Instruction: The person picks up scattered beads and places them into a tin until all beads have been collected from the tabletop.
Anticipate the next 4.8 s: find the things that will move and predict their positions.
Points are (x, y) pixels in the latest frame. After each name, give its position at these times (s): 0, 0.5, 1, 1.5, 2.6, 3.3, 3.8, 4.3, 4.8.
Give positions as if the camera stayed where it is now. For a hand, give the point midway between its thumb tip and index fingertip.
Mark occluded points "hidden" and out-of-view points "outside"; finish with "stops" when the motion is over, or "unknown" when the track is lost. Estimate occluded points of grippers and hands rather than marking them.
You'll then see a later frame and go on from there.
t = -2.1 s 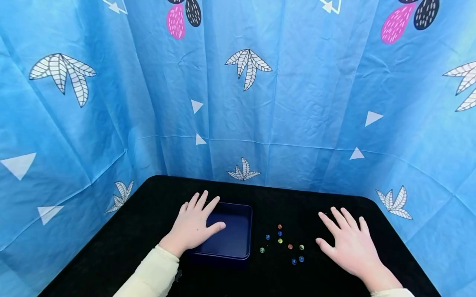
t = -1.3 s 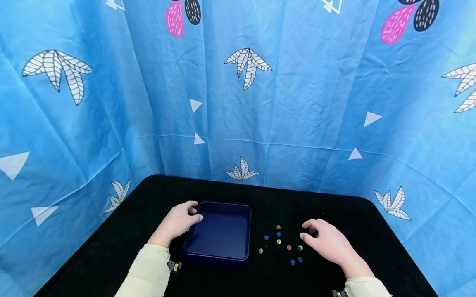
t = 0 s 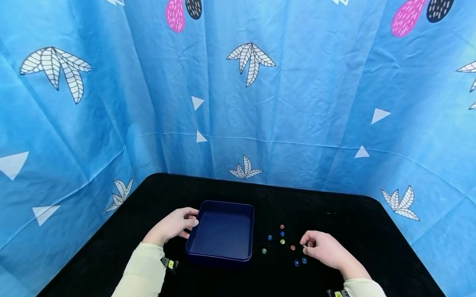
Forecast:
pale green glass bead: (304, 247) (305, 247) (303, 237) (281, 232) (215, 238) stops
right hand: (301, 250) (301, 249) (298, 239) (276, 231) (241, 228) (262, 227) (280, 232) (287, 237) (289, 247)

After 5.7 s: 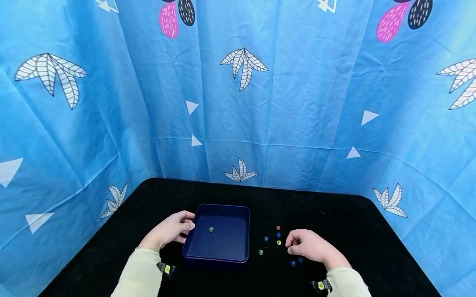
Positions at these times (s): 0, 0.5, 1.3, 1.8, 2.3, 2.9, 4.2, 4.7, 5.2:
red glass bead: (289, 247) (288, 247) (284, 238) (262, 234) (238, 230) (219, 227) stops
right hand: (285, 251) (285, 251) (282, 242) (260, 236) (234, 231) (229, 224) (278, 229) (279, 238) (277, 246)

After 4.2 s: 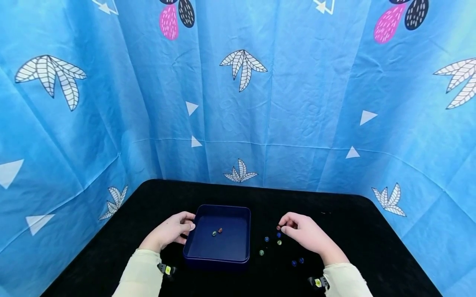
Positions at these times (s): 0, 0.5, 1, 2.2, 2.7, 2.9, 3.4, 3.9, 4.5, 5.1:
yellow-green glass bead: (279, 243) (279, 243) (279, 243) (282, 241) (273, 233) (267, 227) (243, 221) (228, 218) (221, 240) (221, 240)
right hand: (278, 228) (279, 238) (277, 246) (279, 244) (270, 235) (263, 230) (238, 224) (223, 220) (212, 214) (232, 211)

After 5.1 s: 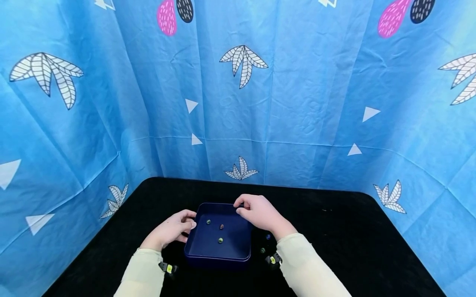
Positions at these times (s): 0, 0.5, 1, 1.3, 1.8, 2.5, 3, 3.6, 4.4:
blue glass bead: (280, 232) (280, 232) (280, 232) (280, 232) (280, 232) (281, 233) (281, 232) (280, 224) (269, 216)
right hand: (233, 210) (253, 216) (267, 224) (275, 226) (277, 231) (278, 235) (278, 235) (277, 227) (265, 218)

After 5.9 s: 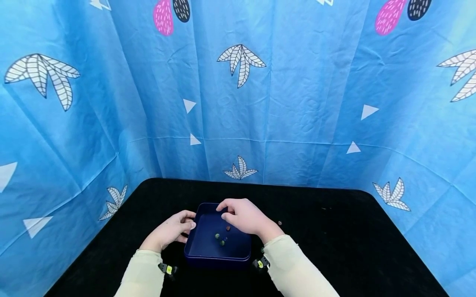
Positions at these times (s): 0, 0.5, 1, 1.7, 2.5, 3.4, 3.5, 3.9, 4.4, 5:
red glass bead: (280, 223) (280, 223) (280, 223) (280, 223) (281, 227) (266, 208) (261, 207) (240, 204) (233, 223) (233, 223)
right hand: (216, 214) (229, 212) (251, 211) (278, 218) (279, 231) (263, 212) (258, 211) (238, 207) (230, 208) (246, 208)

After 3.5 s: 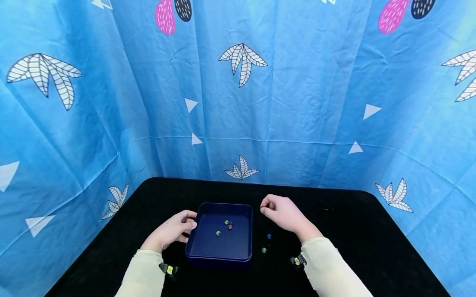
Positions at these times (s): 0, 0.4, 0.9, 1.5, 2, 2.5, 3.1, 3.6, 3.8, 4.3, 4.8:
red glass bead: (262, 207) (241, 204) (234, 224) stops
blue glass bead: (304, 257) (304, 257) (304, 257) (304, 257) (304, 257) (304, 257) (304, 257) (304, 257) (303, 258) (305, 253) (300, 243)
right hand: (259, 211) (239, 207) (231, 208) (247, 208) (267, 214) (291, 227) (300, 250) (300, 257) (301, 258) (303, 255) (298, 246)

